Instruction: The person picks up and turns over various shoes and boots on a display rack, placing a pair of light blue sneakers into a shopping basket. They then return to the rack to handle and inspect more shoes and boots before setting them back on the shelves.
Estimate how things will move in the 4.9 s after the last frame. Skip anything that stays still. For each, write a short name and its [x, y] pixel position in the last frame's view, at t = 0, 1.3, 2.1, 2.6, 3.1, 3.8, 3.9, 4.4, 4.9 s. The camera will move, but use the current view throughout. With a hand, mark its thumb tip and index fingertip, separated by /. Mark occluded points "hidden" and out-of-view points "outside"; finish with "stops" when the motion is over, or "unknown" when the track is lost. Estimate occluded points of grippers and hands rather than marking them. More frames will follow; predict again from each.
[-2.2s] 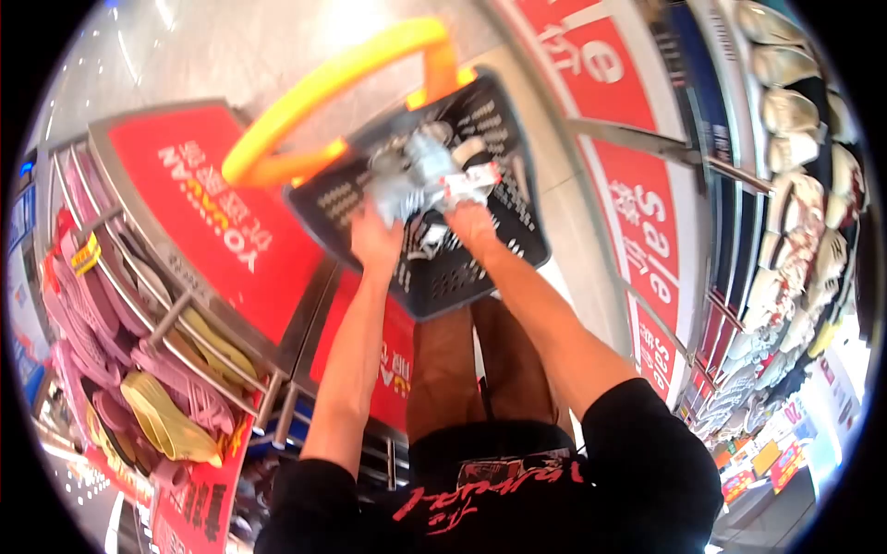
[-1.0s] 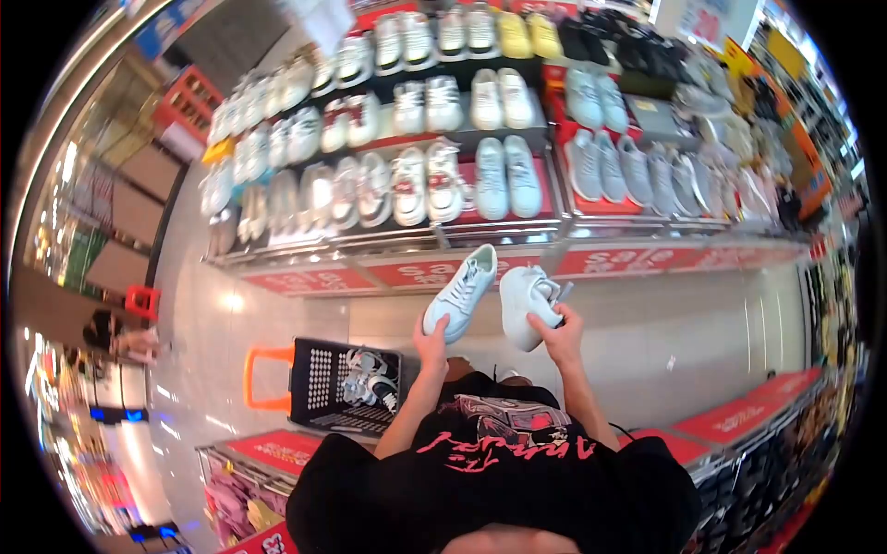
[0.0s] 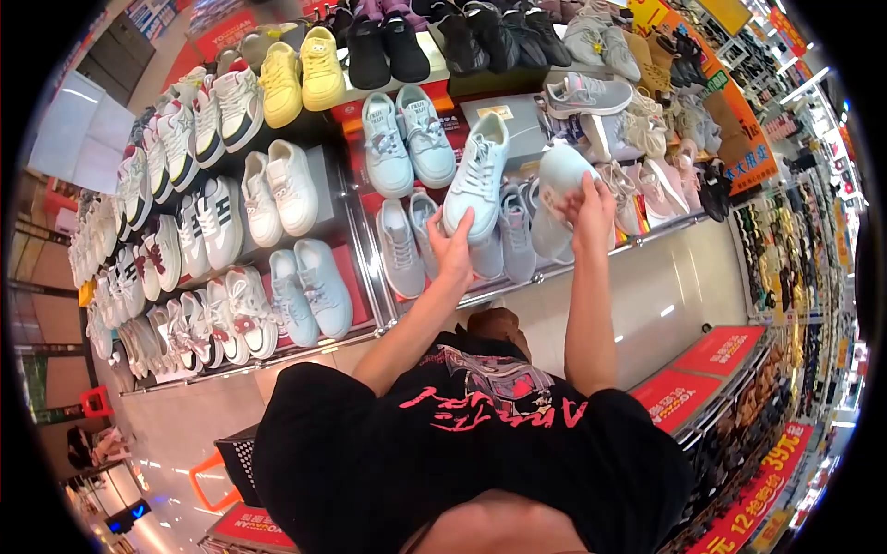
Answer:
light blue sneaker: [477, 177] [469, 127] [471, 126] [472, 126] [473, 127] [475, 122] [471, 116] [473, 120] [476, 126]
light blue sneaker: [564, 177] [502, 121] [502, 119] [502, 120] [504, 120] [507, 113] [505, 108] [506, 110] [511, 120]
grey knit sneaker with pink label: [485, 249] [485, 249] [485, 249] [485, 249] [485, 249] [485, 249] [485, 249] [485, 249] [470, 224]
left hand: [468, 211]/[447, 205] [500, 163]/[464, 142] [504, 160]/[461, 138] [507, 160]/[463, 138] [506, 166]/[458, 135] [512, 162]/[480, 118] [509, 160]/[489, 113] [508, 161]/[486, 124] [496, 239]/[466, 209]
right hand: [586, 171]/[578, 179] [516, 137]/[533, 119] [515, 131]/[529, 113] [515, 132]/[528, 112] [514, 135]/[531, 113] [514, 129]/[534, 97] [509, 134]/[522, 99] [515, 144]/[524, 110] [510, 233]/[514, 200]

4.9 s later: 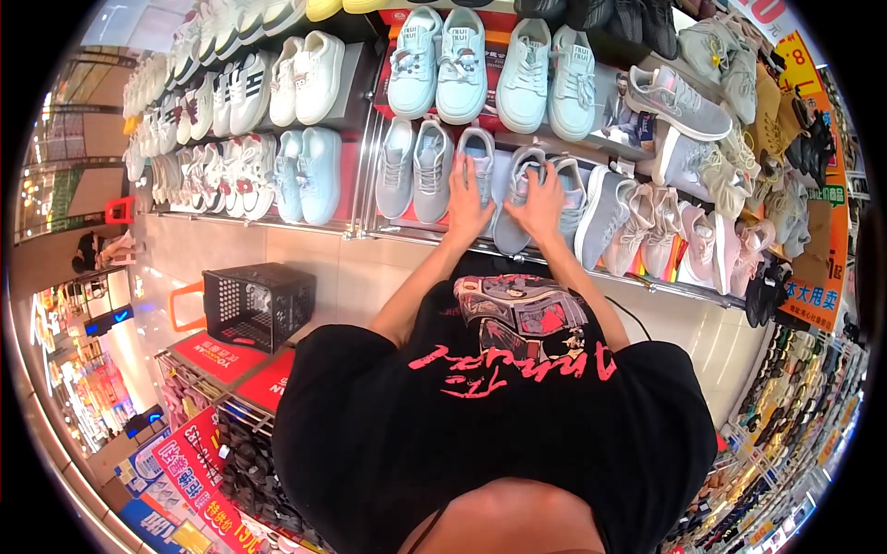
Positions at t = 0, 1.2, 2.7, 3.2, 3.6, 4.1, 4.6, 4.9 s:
grey knit sneaker with pink label: [601, 217] [601, 217] [601, 217] [638, 216] [614, 223] [614, 223] [612, 214] [601, 219]
dusty pink knit sneaker: [631, 229] [631, 229] [631, 229] [631, 229] [641, 221] stops
left hand: [493, 201]/[468, 158] [500, 201]/[468, 164] [519, 219]/[487, 179] [633, 250]/[638, 205] [655, 248]/[663, 221] [669, 232]/[668, 222] [606, 211]/[604, 191] [582, 210]/[573, 181]
right hand: [509, 202]/[530, 170] [521, 188]/[539, 164] [565, 211]/[585, 198] [665, 242]/[682, 239] [670, 237]/[688, 213] [668, 236]/[683, 221] [619, 229]/[632, 208] [604, 223]/[620, 199]

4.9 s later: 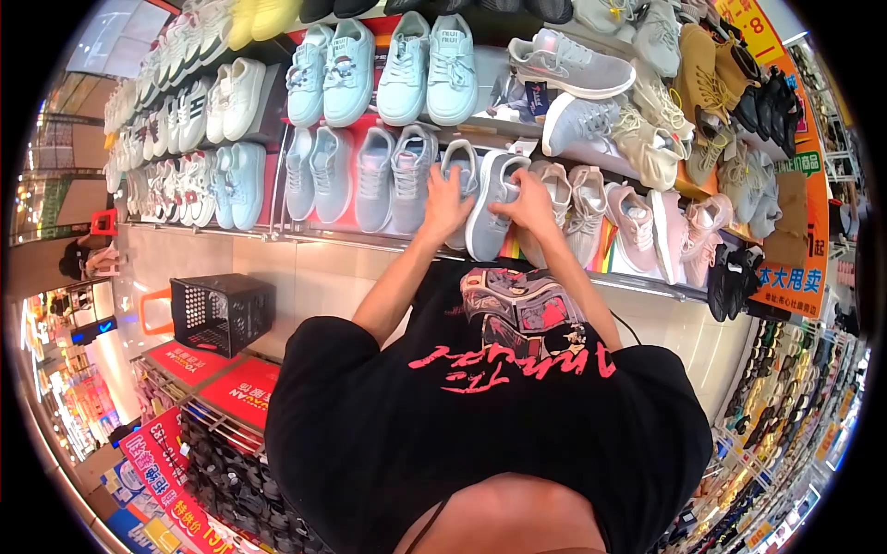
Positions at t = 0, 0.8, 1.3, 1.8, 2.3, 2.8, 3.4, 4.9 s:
grey knit sneaker with pink label: [374, 179] [374, 179] [374, 179] [374, 179] [374, 166] [366, 162] [371, 163] [383, 145]
grey knit sneaker with pink label: [412, 179] [412, 179] [412, 179] [412, 179] [413, 181] [404, 182] [406, 179] [427, 191]
grey knit sneaker with pink label: [493, 204] [496, 192] [498, 191] [495, 189] [503, 188] stops
left hand: [471, 196]/[457, 166] [471, 195]/[461, 166] [472, 192]/[465, 165] [445, 178]/[422, 151] [389, 187]/[354, 161] [380, 183]/[347, 162] [382, 184]/[354, 163] [551, 49]/[526, 27]
right hand: [494, 207]/[513, 180] [484, 204]/[513, 161] [488, 201]/[515, 173] [491, 191]/[510, 160] [413, 191]/[418, 155] [401, 190]/[419, 162] [403, 188]/[417, 160] [536, 133]/[565, 124]

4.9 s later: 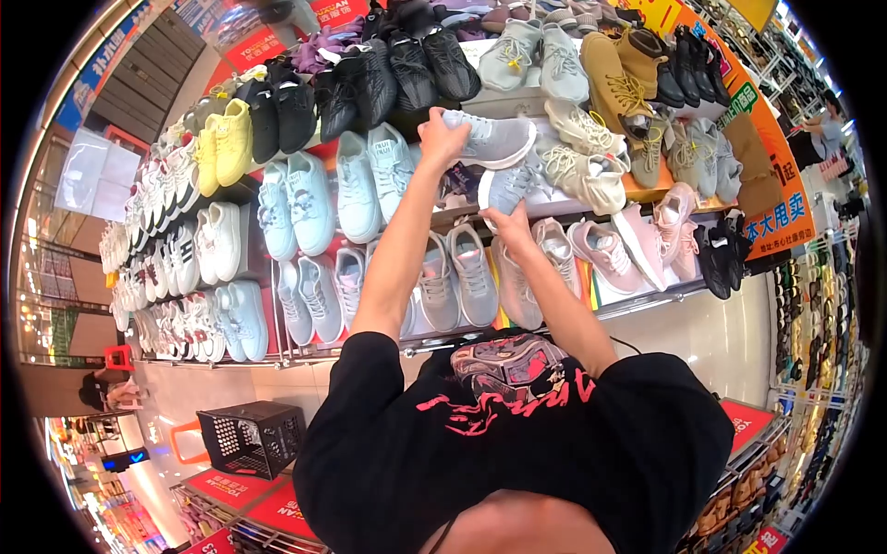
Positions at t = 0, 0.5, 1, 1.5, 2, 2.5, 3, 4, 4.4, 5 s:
grey sneaker with white sole: [484, 138] [452, 165] [453, 169] [448, 163] [450, 162] [450, 161] [450, 155] hidden hidden [447, 162]
grey sneaker with white sole: [509, 186] [524, 150] [494, 152] [489, 148] [487, 144] [487, 143] [488, 143] hidden hidden [486, 151]
grey-green knit sneaker: [561, 65] [561, 65] [561, 65] [561, 65] [561, 65] [561, 65] [561, 65] [546, 83] [551, 84] [564, 61]
left hand: [470, 126]/[444, 113] [463, 156]/[458, 141] [454, 158]/[459, 145] [449, 151]/[451, 135] [471, 152]/[453, 127] [485, 151]/[456, 133] [489, 151]/[456, 123] [609, 98]/[600, 77] [650, 75]/[643, 68] [516, 74]/[484, 39]
right hand: [482, 211]/[508, 190] [515, 200]/[547, 167] [489, 195]/[520, 166] [482, 181]/[511, 155] [479, 181]/[513, 153] [479, 184]/[511, 155] [489, 179]/[513, 155] [538, 74]/[541, 60] [533, 75]/[534, 55] [539, 81]/[575, 56]

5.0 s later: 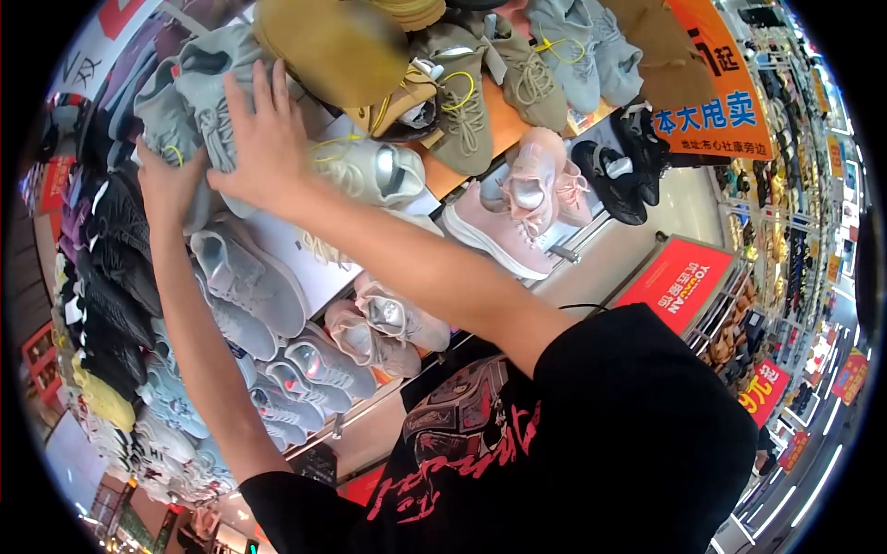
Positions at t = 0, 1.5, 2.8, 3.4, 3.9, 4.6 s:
grey-green knit sneaker: [169, 132] [254, 70] [171, 152] [164, 145] [164, 153] [170, 157]
grey-green knit sneaker: [226, 104] [288, 81] [210, 105] [206, 84] [206, 86] [215, 91]
olive knit sneaker: [459, 100] [479, 80] [469, 119] stops
olive knit sneaker: [527, 76] [517, 58] [519, 75] stops
left hand: [202, 149]/[142, 136] [536, 127]/[489, 78] [230, 185]/[152, 184] [226, 177]/[155, 182] [227, 176]/[159, 181] [158, 281]/[135, 286]
right hand: [216, 176]/[238, 76] [523, 101]/[546, 58] [222, 165]/[213, 87] [208, 142]/[216, 57] [212, 112]/[222, 58] [139, 246]/[114, 190]

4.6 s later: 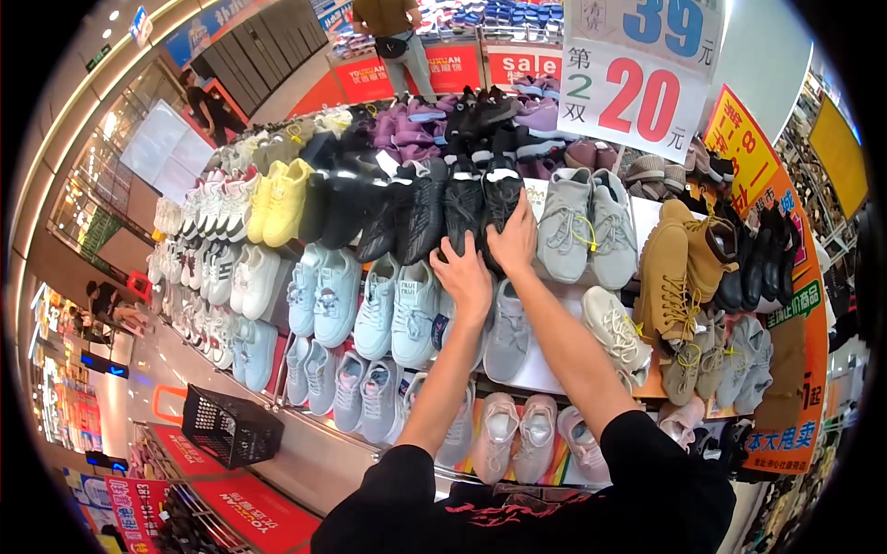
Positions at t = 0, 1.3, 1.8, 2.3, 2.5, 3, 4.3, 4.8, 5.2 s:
black patterned knit sneaker: [463, 205] [420, 203] [420, 203] [420, 203] [420, 203] [420, 203] [464, 211] stops
black patterned knit sneaker: [502, 205] [476, 209] [476, 209] [476, 209] [476, 209] [488, 205] [504, 211] stops
left hand: [479, 254]/[467, 234] [379, 233]/[353, 211] [390, 241]/[359, 215] [382, 240]/[356, 221] [382, 237]/[358, 220] [390, 234]/[369, 220] [480, 255]/[446, 220] [383, 231]/[349, 225] [468, 233]/[437, 201]
right hand: [491, 225]/[527, 189] [398, 183]/[408, 172] [393, 202]/[424, 171] [398, 194]/[420, 175] [396, 190]/[420, 172] [475, 217]/[508, 189] [487, 252]/[514, 207] [488, 252]/[513, 209] [491, 256]/[516, 216]

